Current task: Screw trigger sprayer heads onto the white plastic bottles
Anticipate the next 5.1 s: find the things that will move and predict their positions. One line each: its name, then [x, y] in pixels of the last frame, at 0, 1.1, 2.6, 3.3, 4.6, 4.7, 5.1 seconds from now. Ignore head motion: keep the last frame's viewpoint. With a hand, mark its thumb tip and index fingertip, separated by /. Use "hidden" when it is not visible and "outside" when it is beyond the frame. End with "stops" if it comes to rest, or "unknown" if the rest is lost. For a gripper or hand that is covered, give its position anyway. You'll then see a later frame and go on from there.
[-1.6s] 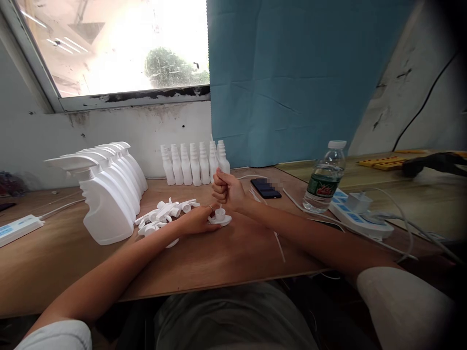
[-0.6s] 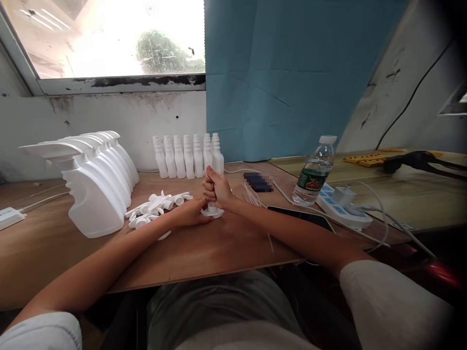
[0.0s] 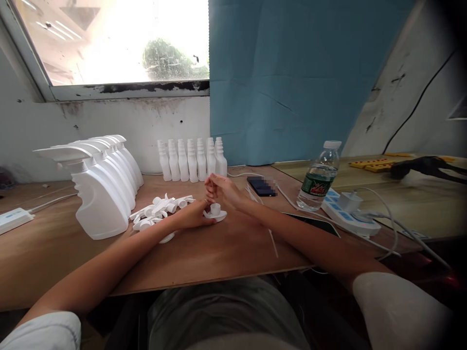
white trigger sprayer head: [215, 213] [252, 158] [334, 125] [349, 121] [211, 143] [208, 145] [207, 145]
white plastic bottle: [165, 163] [164, 160] [210, 191] [206, 191] [214, 202] stops
thin plastic dip tube: hidden [265, 171] [268, 150] [275, 150] hidden hidden hidden
left hand: [216, 222]/[210, 213] [167, 176]/[168, 161] [203, 204]/[199, 182] [197, 202]/[196, 181] [213, 151]/[209, 138] [212, 152]/[209, 145] [213, 141]/[209, 149]
right hand: [209, 174]/[209, 183] [254, 168]/[253, 158] [312, 136]/[318, 136] [334, 132]/[330, 134] [217, 154]/[208, 158] [214, 156]/[206, 159] [213, 157]/[206, 160]

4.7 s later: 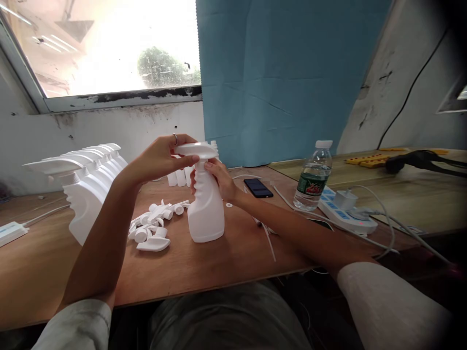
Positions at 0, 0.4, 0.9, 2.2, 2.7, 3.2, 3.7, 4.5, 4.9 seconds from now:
white trigger sprayer head: [198, 151] [198, 150] [199, 151] [199, 153] [200, 153] [199, 153] [194, 154] [178, 112] [145, 143]
white plastic bottle: [206, 208] [205, 208] [204, 209] [205, 210] [206, 210] [207, 210] [197, 208] [178, 148] [154, 170]
left hand: [202, 158]/[200, 150] [202, 147]/[200, 155] [203, 150]/[199, 157] [203, 153]/[197, 161] [202, 151]/[202, 154] [179, 137]/[179, 143] [206, 174]/[196, 149] [190, 159]/[171, 141] [165, 173]/[142, 166]
right hand: [205, 161]/[198, 164] [203, 162]/[198, 165] [203, 164]/[202, 161] [202, 164]/[199, 166] [198, 179]/[194, 172] [195, 179]/[192, 178] [198, 224]/[190, 201] [214, 184]/[217, 168] [217, 191]/[217, 178]

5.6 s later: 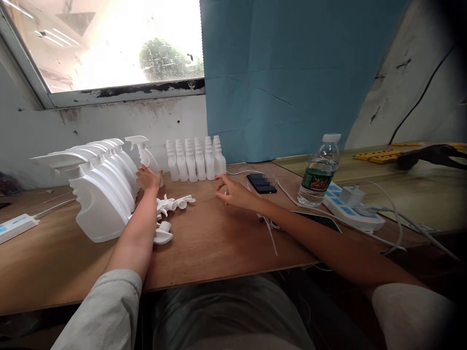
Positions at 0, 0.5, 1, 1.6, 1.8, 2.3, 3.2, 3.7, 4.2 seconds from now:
white trigger sprayer head: [185, 201] [185, 201] [185, 201] [185, 201] [185, 201] [194, 200] [218, 209] [214, 209] [214, 212]
small white gasket ring: hidden hidden hidden hidden hidden [229, 195] [219, 202] [211, 205] hidden
left hand: [162, 171]/[145, 167] [168, 180]/[163, 181] [167, 181]/[162, 184] [168, 179]/[165, 181] [177, 178]/[174, 180] [183, 207]/[198, 199] [218, 214]/[220, 209] [217, 215]/[211, 199] [214, 215]/[212, 210]
right hand: [217, 195]/[214, 182] [218, 196]/[214, 183] [218, 197]/[214, 184] [220, 196]/[221, 199] [230, 194]/[230, 198] [237, 200]/[229, 201] [219, 202]/[216, 205] [217, 212]/[215, 210] [217, 214]/[216, 212]

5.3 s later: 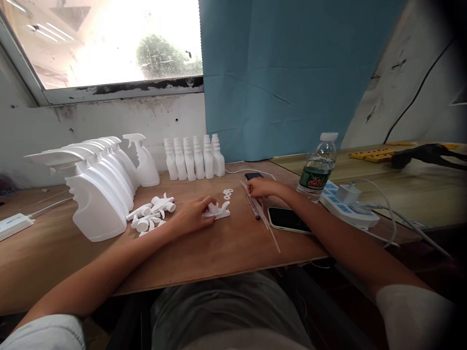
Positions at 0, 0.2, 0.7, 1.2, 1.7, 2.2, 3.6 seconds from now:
thin plastic dip tube: [257, 206] [255, 200] [240, 151] [212, 161] [210, 165] [209, 167] [207, 171]
right hand: [255, 198]/[250, 197] [246, 180]/[243, 181] [230, 160]/[229, 170] [214, 158]/[222, 180] [212, 164]/[220, 184] [209, 164]/[217, 182] [205, 172]/[207, 184]

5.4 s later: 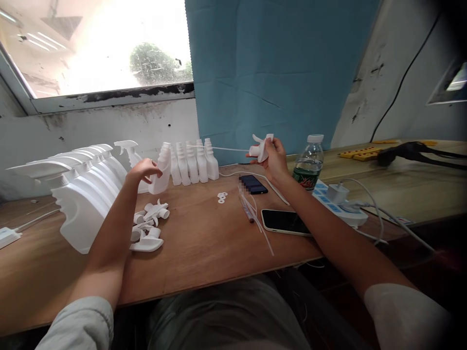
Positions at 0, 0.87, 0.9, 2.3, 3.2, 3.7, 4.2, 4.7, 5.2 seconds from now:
white trigger sprayer head: [261, 148] [262, 142] [265, 138] [187, 147] stops
white plastic bottle: [161, 173] [177, 170] [176, 170] [194, 193] [193, 193] [194, 193] [194, 195] stops
left hand: [161, 177]/[160, 170] [166, 177]/[174, 164] [167, 176]/[174, 163] [181, 141]/[184, 134] [181, 143]/[183, 143] [182, 144]/[184, 145] stops
right hand: [267, 134]/[265, 142] [269, 131]/[265, 130] [272, 130]/[268, 127] [181, 154]/[195, 149] [186, 156]/[186, 152] [184, 155]/[188, 152] [184, 156]/[185, 155] [182, 158]/[189, 157] [183, 167]/[182, 159]

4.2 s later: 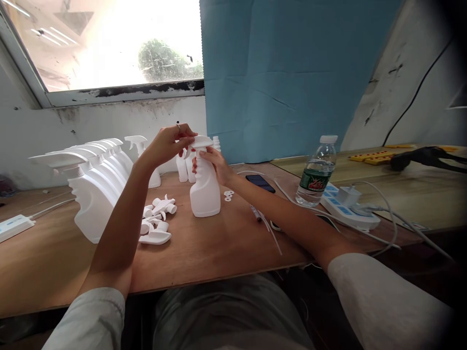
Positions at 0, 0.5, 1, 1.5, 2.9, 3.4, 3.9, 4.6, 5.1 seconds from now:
white trigger sprayer head: [201, 142] [201, 143] [202, 143] [203, 144] [141, 140] stops
white plastic bottle: [205, 191] [205, 192] [206, 193] [207, 194] [151, 173] [151, 176] [151, 176] [147, 165] [147, 165]
white trigger sprayer head: hidden hidden hidden hidden [165, 203] [165, 203] [165, 203] [165, 203] [180, 199]
left hand: [195, 140]/[196, 142] [195, 142]/[194, 144] [195, 141]/[195, 143] [194, 139]/[195, 141] [144, 143]/[147, 137] [147, 150]/[137, 135] [161, 148]/[141, 138] [168, 202]/[168, 199] [181, 192]/[186, 193]
right hand: [197, 152]/[197, 151] [195, 154]/[201, 153] [195, 163]/[193, 155] [195, 165]/[194, 164] [225, 195]/[217, 183] [226, 209]/[214, 197] [225, 212]/[214, 201] [233, 201]/[224, 199] [233, 200]/[228, 201]

